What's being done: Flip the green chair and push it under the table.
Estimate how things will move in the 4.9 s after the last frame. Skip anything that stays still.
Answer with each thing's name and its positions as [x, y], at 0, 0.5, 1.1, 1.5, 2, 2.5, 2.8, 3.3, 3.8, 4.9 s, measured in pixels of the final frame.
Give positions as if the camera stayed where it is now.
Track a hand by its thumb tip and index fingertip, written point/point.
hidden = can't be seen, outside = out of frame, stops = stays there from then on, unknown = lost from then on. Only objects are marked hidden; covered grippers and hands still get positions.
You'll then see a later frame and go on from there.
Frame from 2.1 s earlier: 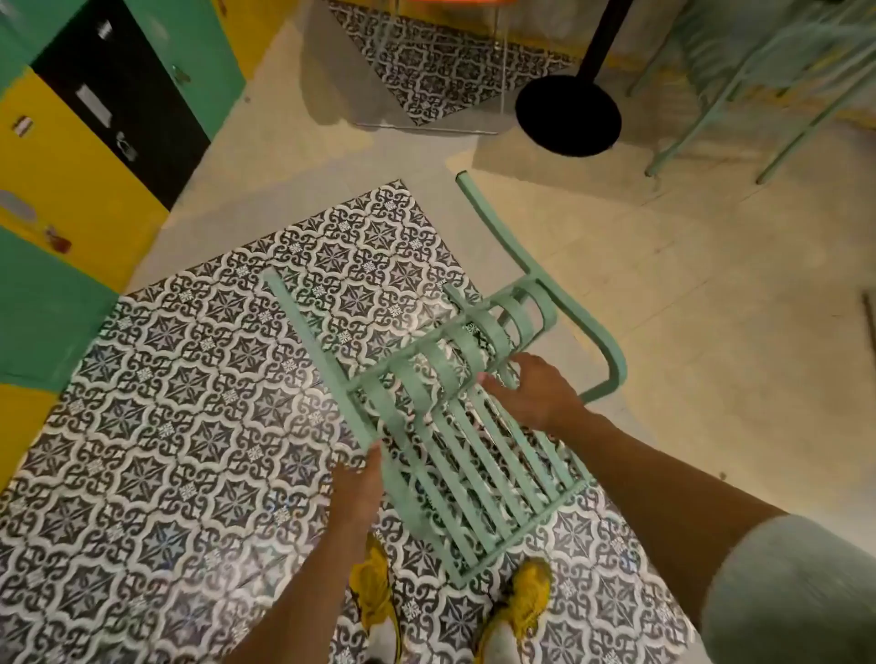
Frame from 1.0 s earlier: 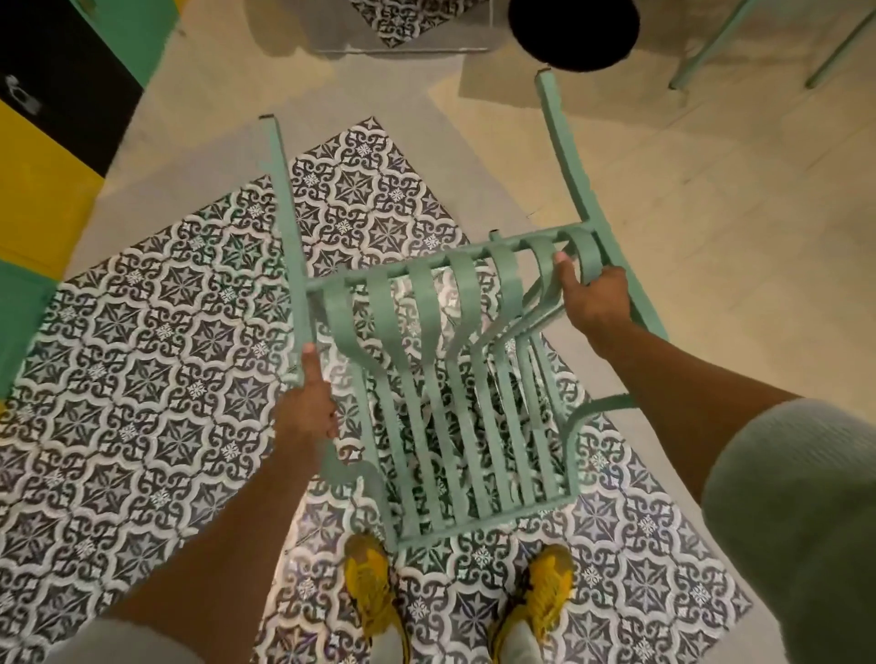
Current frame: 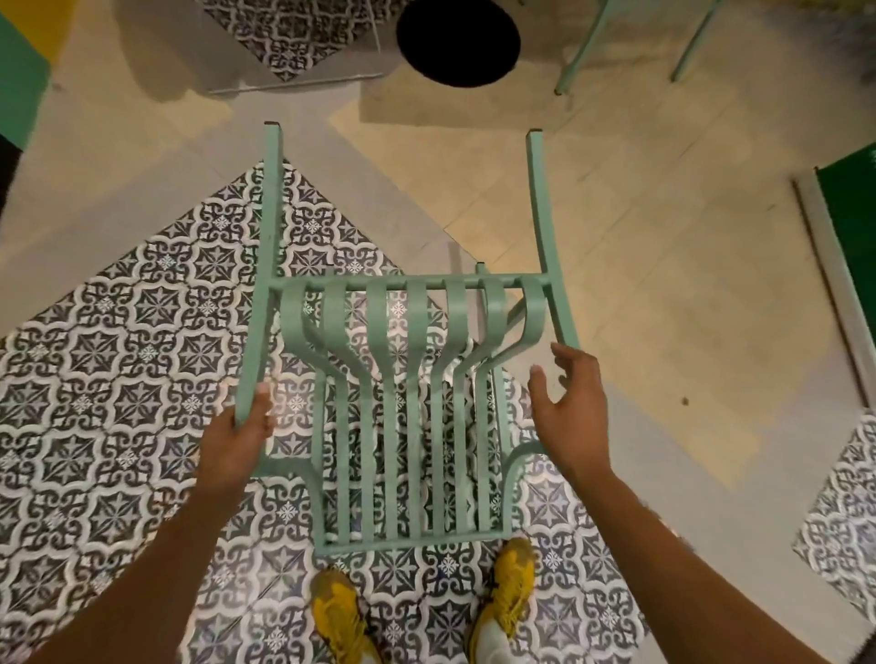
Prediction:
green slatted metal armchair: [411, 383] [416, 391] [410, 398] [407, 438] [413, 451] [397, 450] [403, 436] [415, 465] [413, 461] [431, 493]
left hand: [263, 386]/[274, 415] [280, 407]/[285, 431] [266, 416]/[252, 429] [212, 324]/[212, 396] [214, 268]/[197, 350] [202, 284]/[193, 334] [251, 430]/[244, 461] [233, 415]/[232, 419] [249, 381]/[242, 389] [245, 509]/[227, 544]
right hand: [537, 367]/[557, 345] [559, 399]/[560, 419] [573, 403]/[583, 416] [610, 388]/[621, 403] [624, 358]/[622, 379] [584, 432]/[596, 447] [592, 420]/[603, 437] [615, 360]/[604, 372] [577, 483]/[582, 531] [606, 469]/[623, 517]

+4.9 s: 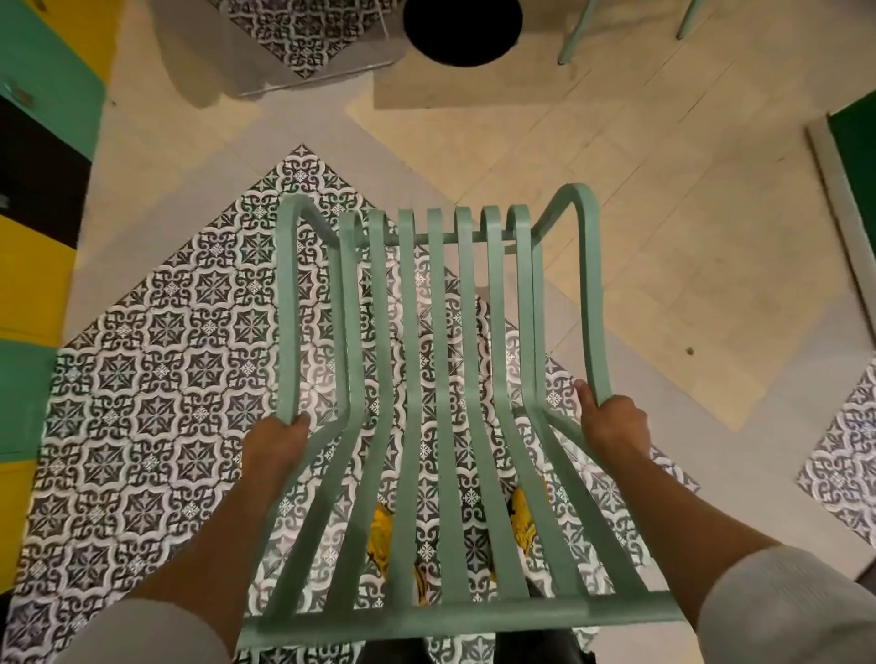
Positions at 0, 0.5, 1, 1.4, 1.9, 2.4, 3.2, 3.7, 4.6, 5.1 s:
green slatted metal armchair: [442, 400] [441, 380] [442, 394] [444, 411] [450, 437] [471, 381] [457, 290] [482, 200] [498, 74] [487, 27]
left hand: [306, 417]/[294, 443] [313, 370]/[292, 396] [312, 384]/[284, 393] [383, 444]/[377, 443] [403, 563]/[382, 536] [403, 509]/[407, 481] [403, 387]/[403, 367] [436, 232]/[445, 223] [475, 26]/[468, 25] outside
right hand: [581, 380]/[598, 419] [575, 350]/[591, 375] [575, 368]/[599, 376] [540, 421]/[550, 441] [512, 580]/[569, 543] [562, 498]/[589, 478] [562, 374]/[574, 364] [584, 235]/[599, 237] [600, 25]/[610, 40] outside

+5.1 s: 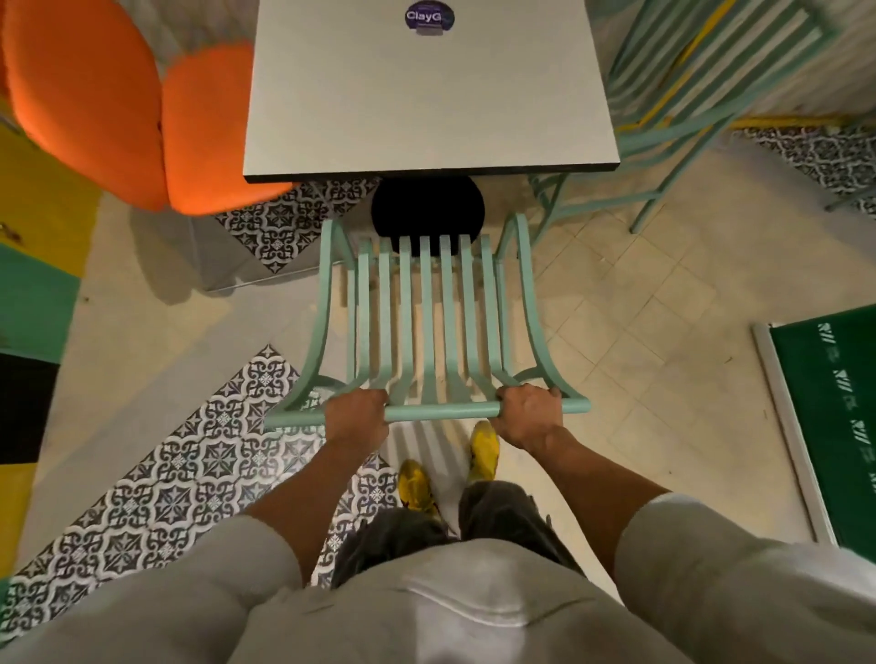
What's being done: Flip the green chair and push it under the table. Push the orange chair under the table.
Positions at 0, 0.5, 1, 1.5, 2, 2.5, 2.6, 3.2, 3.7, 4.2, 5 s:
green slatted metal armchair: [428, 342] [432, 300] [427, 282] [428, 279] [433, 277] [276, 206] stops
left hand: [382, 412]/[382, 399] [387, 353]/[387, 340] [387, 330]/[382, 319] [389, 327]/[390, 315] [412, 326]/[404, 316] [387, 322]/[376, 302] [359, 302]/[342, 284] outside outside outside outside
right hand: [492, 412]/[504, 405] [492, 352]/[506, 345] [487, 328]/[499, 325] [487, 324]/[501, 320] [499, 318]/[507, 315] [492, 313]/[497, 283] [467, 277]/[475, 251] [105, 185]/[117, 147] outside outside outside

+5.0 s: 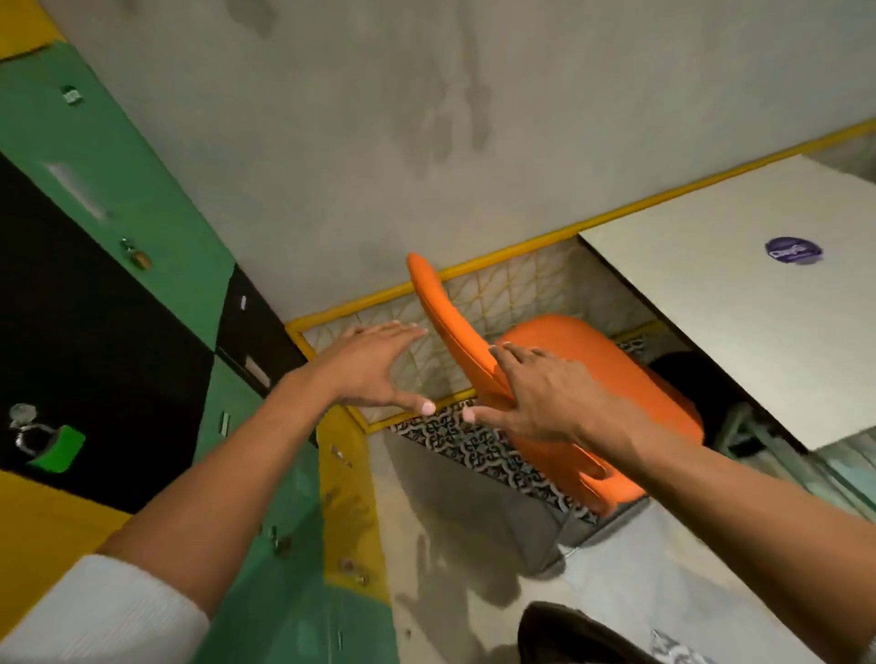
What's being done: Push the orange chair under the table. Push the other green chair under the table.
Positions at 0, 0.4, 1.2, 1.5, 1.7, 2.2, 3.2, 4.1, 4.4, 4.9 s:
orange padded chair: [561, 390] [561, 390] [529, 390] [513, 378] [516, 368] [533, 361] [559, 346] [651, 385] stops
left hand: [435, 410]/[427, 326] [421, 348]/[444, 285] [432, 321]/[448, 309] [408, 298]/[432, 286] [405, 280]/[430, 267] [429, 268]/[445, 253] [451, 264]/[465, 246] [524, 376]/[597, 381] [601, 548]/[684, 557] outside
right hand: [462, 414]/[492, 346] [448, 355]/[491, 319] [458, 357]/[507, 378] [425, 331]/[465, 351] [423, 318]/[463, 336] [452, 325]/[490, 331] [476, 303]/[517, 313] [534, 457]/[594, 522] [594, 614]/outside outside

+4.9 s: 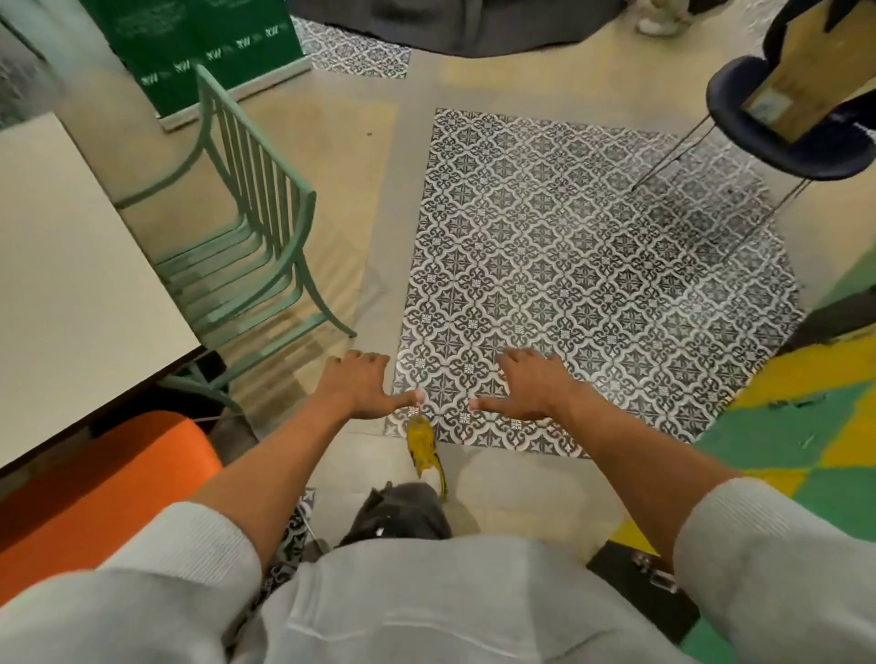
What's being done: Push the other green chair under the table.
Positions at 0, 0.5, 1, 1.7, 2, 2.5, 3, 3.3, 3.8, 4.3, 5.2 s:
green slatted metal armchair: [253, 253] [253, 253] [253, 253] [231, 229] [234, 230] [237, 218] [242, 222] [241, 223] [243, 223] [242, 226] [223, 213]
left hand: [428, 396]/[384, 359] [416, 234]/[371, 237] [385, 106]/[340, 135] [286, 147]/[277, 169] [279, 154]/[276, 170] [279, 150]/[270, 161] [286, 153]/[281, 164] [286, 154]/[281, 162] [288, 157]/[276, 165] [287, 156]/[276, 166] [210, 40]/[183, 92]
right hand: [470, 402]/[499, 352] [450, 240]/[465, 212] [394, 104]/[371, 86] [262, 70]/[225, 69] [242, 91]/[209, 101] [221, 81]/[216, 95] [233, 87]/[228, 100] [233, 87]/[230, 98] [236, 85]/[234, 96] [237, 87]/[233, 99] [193, 41]/[174, 59]

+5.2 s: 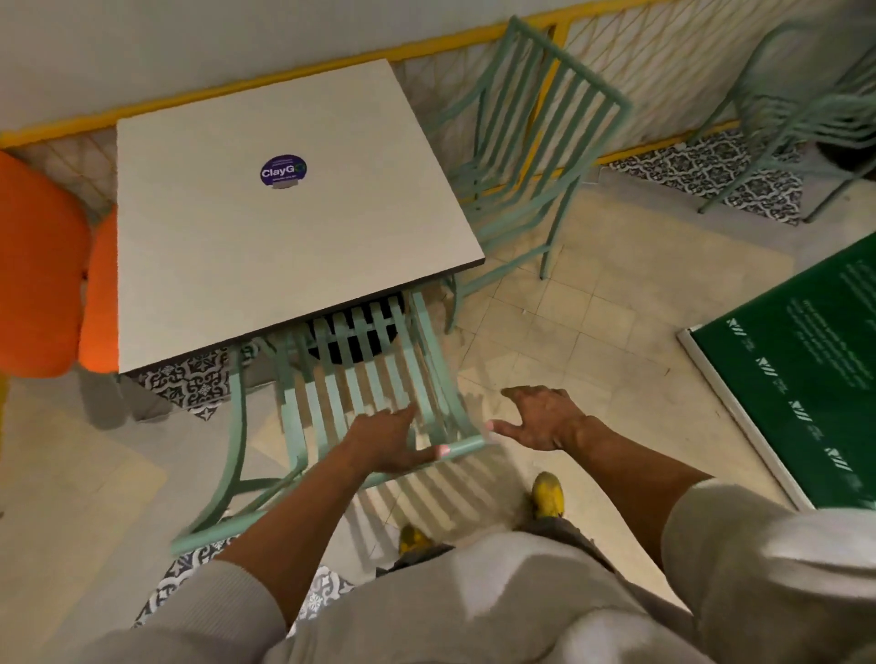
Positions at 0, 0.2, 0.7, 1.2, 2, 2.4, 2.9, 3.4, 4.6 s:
green slatted metal armchair: [506, 185] [506, 185] [506, 185] [506, 185] [506, 185] [504, 161] [505, 163] [493, 176] [481, 172]
left hand: [451, 450]/[417, 394] [535, 418]/[488, 371] [676, 291]/[610, 257] [633, 170]/[576, 176] [610, 50]/[575, 92] [593, 78]/[582, 91] [598, 87]/[584, 94] [584, 103]/[570, 107] [572, 77]/[545, 103]
right hand: [486, 420]/[504, 386] [568, 398]/[584, 367] [726, 293]/[726, 262] [669, 159]/[652, 137] [554, 35]/[541, 36] [551, 21]/[531, 36] [574, 34]/[546, 40] [546, 45]/[541, 53] [549, 52]/[523, 55]

